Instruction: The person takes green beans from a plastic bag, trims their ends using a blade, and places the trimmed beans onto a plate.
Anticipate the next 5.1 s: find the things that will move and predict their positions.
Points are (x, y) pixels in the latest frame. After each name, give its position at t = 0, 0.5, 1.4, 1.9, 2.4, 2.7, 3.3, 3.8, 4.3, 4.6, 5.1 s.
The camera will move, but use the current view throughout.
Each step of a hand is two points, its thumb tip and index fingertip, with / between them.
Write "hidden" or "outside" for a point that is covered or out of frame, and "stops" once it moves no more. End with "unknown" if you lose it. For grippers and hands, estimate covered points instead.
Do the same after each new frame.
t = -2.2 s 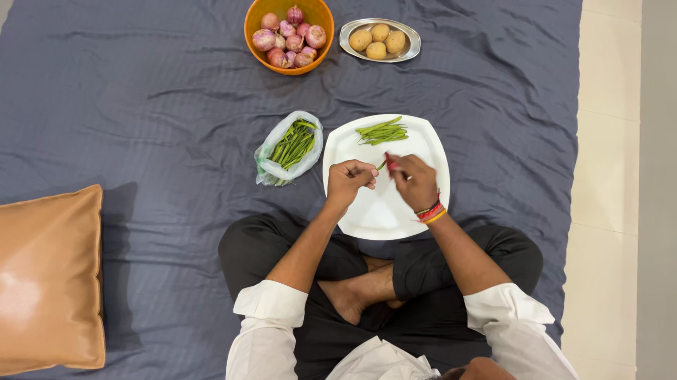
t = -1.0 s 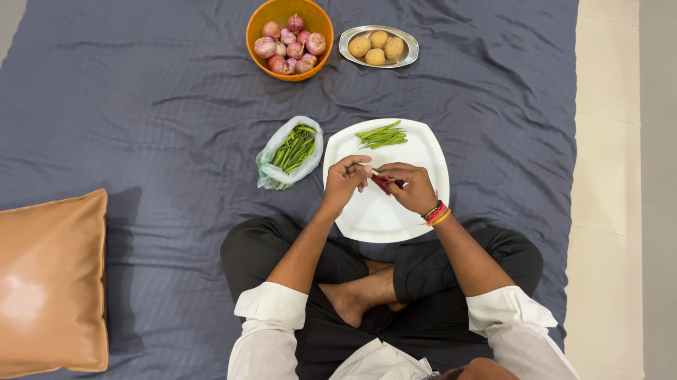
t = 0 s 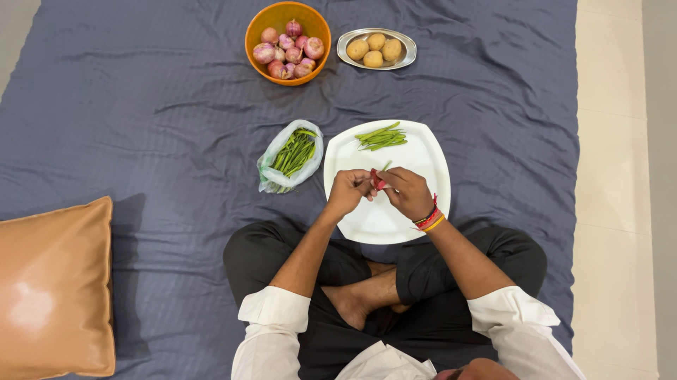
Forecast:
small dark red blade: (378, 179) (387, 179) (399, 168) (397, 164) (396, 167) (394, 173) (385, 180) (395, 182) (395, 188) (398, 185) (406, 176)
green bean: (381, 171) (381, 171) (383, 174) (382, 175) (382, 177) (379, 175) (376, 178) (364, 172) (381, 145) (376, 142) hidden
left hand: (374, 180)/(380, 180) (371, 178)/(376, 175) (373, 178)/(375, 173) (372, 178)/(377, 176) (374, 180)/(379, 179) (375, 179)/(377, 176) (375, 181)/(376, 175) (362, 175)/(360, 169) (387, 145)/(387, 142) (373, 143)/(371, 139) (281, 159)/(284, 154)
right hand: (384, 184)/(380, 174) (392, 181)/(386, 171) (400, 170)/(399, 162) (401, 169)/(398, 156) (400, 173)/(397, 159) (401, 176)/(394, 165) (391, 183)/(383, 174) (398, 184)/(396, 184) (397, 190)/(395, 189) (402, 188)/(397, 186) (407, 178)/(405, 172)

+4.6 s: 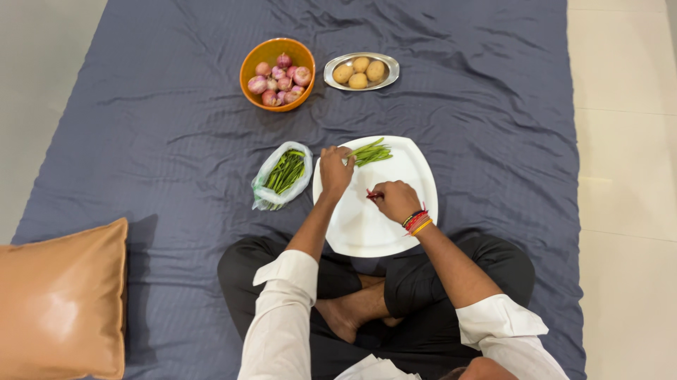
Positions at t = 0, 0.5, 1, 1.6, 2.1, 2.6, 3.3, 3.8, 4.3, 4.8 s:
small dark red blade: (373, 194) (378, 184) (376, 184) (375, 185) (380, 184) (380, 162) (378, 159) (369, 171) (366, 177) (357, 185)
green bean: hidden hidden hidden hidden hidden (355, 175) (362, 179) (358, 181) (357, 185) (356, 188)
left hand: (352, 157)/(350, 153) (269, 177)/(272, 173) (274, 177)/(273, 174) (281, 168)/(281, 170) (286, 163)/(283, 160) (349, 182)/(351, 180) (352, 189)/(356, 185) stops
right hand: (377, 196)/(373, 195) (379, 186)/(377, 181) (375, 185)/(375, 181) (377, 187)/(375, 181) (382, 185)/(380, 182) (388, 166)/(380, 152) (383, 162)/(376, 150) (374, 171)/(365, 161) (372, 177)/(364, 169) (367, 188)/(355, 178)

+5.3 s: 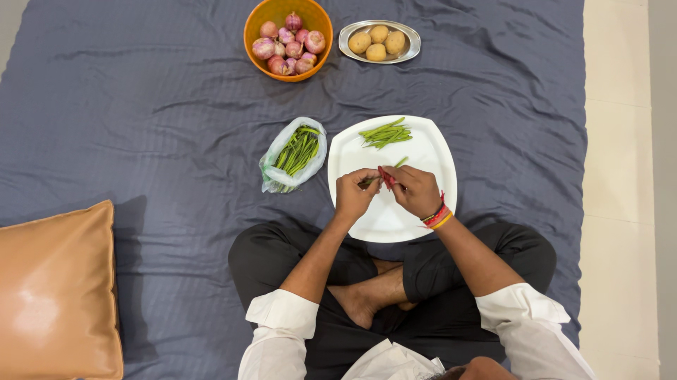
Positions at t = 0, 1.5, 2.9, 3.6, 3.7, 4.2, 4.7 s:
green bean: (392, 169) (387, 185) (365, 176) (339, 159) (346, 166) (386, 187) (377, 188)
left hand: (380, 179)/(381, 172) (381, 186)/(378, 174) (361, 172)/(353, 166) (346, 160)/(350, 164) (346, 161)/(351, 163) (376, 187)/(373, 173) (371, 184)/(368, 171)
right hand: (395, 180)/(385, 168) (396, 173)/(385, 176) (398, 178)/(391, 184) (388, 186)/(381, 191) (389, 186)/(380, 185) (389, 174)/(377, 176) (385, 183)/(378, 190)

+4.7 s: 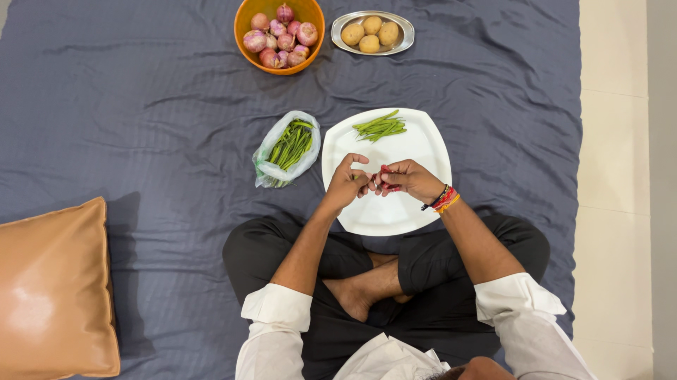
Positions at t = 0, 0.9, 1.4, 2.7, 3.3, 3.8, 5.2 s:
small dark red blade: (384, 177) (399, 159) (386, 163) (392, 174) (386, 177) (389, 177) (413, 144)
green bean: (376, 180) (346, 150) (368, 154) (365, 157) (362, 151) (367, 131) hidden
left hand: (370, 176)/(367, 163) (337, 154)/(338, 150) (357, 162)/(359, 166) (358, 163)/(357, 161) (356, 158)/(353, 157) (365, 133)/(364, 125) (259, 150)/(260, 147)
right hand: (384, 175)/(377, 182) (403, 155)/(396, 163) (393, 170)/(381, 157) (396, 177)/(391, 174) (396, 181)/(389, 178) (400, 180)/(393, 178) (416, 148)/(413, 137)

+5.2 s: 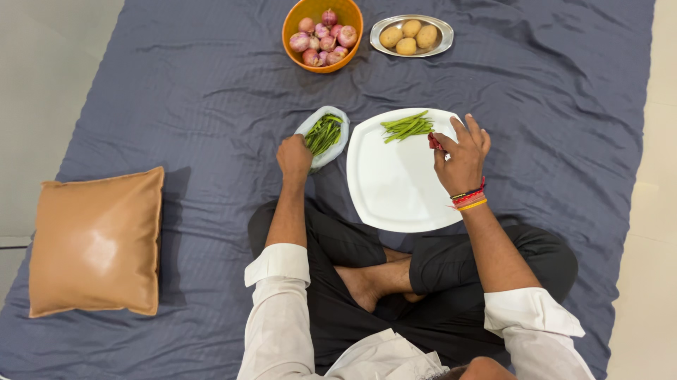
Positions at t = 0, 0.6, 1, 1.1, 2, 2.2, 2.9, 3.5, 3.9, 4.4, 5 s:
small dark red blade: (435, 142) (433, 143) (433, 142) (433, 142) (425, 156) (424, 157) (424, 161) (421, 161) (421, 167) (424, 167) (431, 171)
left hand: (302, 145)/(303, 143) (297, 147)/(295, 143) (309, 142)/(309, 140) (320, 140)/(316, 135) (376, 140)/(376, 141) (377, 117)/(377, 117) (322, 58)/(319, 53) (318, 145)/(320, 143) (315, 145)/(316, 142) (311, 147)/(311, 144) (323, 147)/(324, 139)
right hand: (438, 147)/(435, 136) (436, 147)/(434, 135) (438, 147)/(434, 136) (437, 146)/(434, 136) (428, 157)/(420, 152) (426, 160)/(418, 154) (429, 163)/(420, 157) (424, 163)/(417, 154) (424, 169)/(417, 161) (427, 170)/(421, 161) (433, 173)/(426, 166)

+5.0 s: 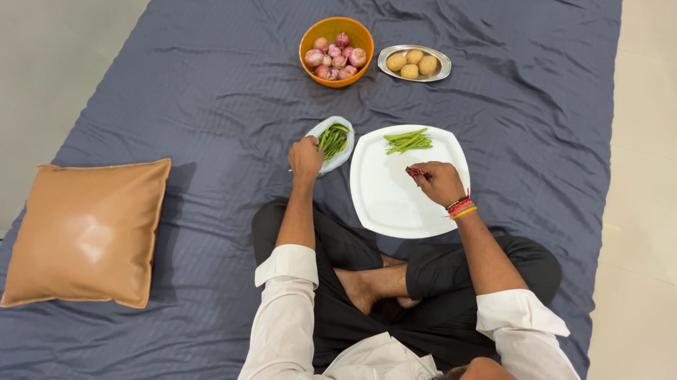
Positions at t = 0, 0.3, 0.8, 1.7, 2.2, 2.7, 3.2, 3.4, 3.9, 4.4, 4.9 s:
small dark red blade: (415, 172) (416, 175) (422, 158) (395, 151) (400, 148) (399, 154) (407, 150) (389, 162) (391, 162) (417, 151) (400, 150)
green bean: hidden (320, 145) (369, 153) (392, 162) (392, 164) (393, 166) (395, 163) (397, 160) (389, 168) (392, 155) (390, 162)
left hand: (315, 148)/(316, 141) (325, 143)/(322, 140) (361, 156)/(366, 154) (383, 168)/(385, 165) (383, 170)/(387, 168) (384, 173)/(389, 170) (384, 168)/(388, 165) (384, 169)/(388, 166) (383, 168)/(387, 164) (380, 163)/(386, 162) (379, 164)/(385, 163)
right hand: (417, 174)/(411, 167) (418, 176)/(412, 171) (429, 153)/(423, 149) (402, 157)/(399, 144) (405, 152)/(400, 140) (402, 157)/(399, 146) (411, 152)/(406, 141) (396, 168)/(389, 154) (398, 165)/(392, 156) (423, 152)/(419, 143) (406, 154)/(400, 142)

